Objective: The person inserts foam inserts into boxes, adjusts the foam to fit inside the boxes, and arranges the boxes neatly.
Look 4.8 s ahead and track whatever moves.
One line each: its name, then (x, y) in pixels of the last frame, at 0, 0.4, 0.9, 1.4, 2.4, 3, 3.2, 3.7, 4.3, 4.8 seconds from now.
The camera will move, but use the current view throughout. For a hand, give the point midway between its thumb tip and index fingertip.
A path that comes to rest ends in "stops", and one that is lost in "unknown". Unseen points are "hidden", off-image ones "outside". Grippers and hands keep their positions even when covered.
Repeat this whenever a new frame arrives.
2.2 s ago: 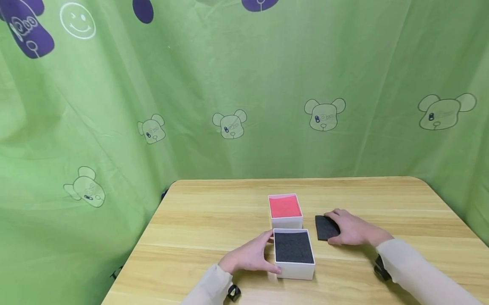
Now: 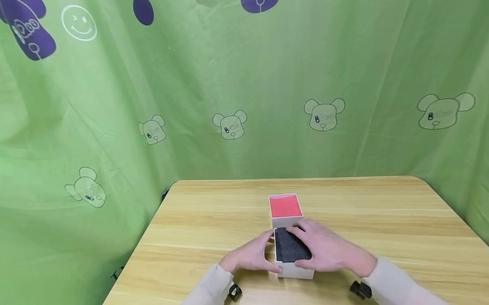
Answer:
right hand: (302, 243) (297, 243) (294, 242) (293, 244) (291, 243) (292, 244) (296, 244) (300, 245) (306, 246) (315, 245)

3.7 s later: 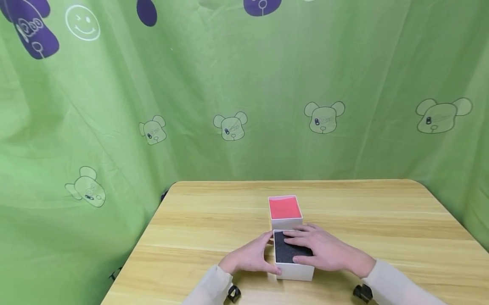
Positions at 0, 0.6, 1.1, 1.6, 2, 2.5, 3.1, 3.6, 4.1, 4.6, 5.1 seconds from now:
right hand: (299, 246) (306, 247) (314, 246) (315, 245) (312, 246) (313, 248) (312, 250) (300, 250) (293, 249) (292, 249) (307, 249)

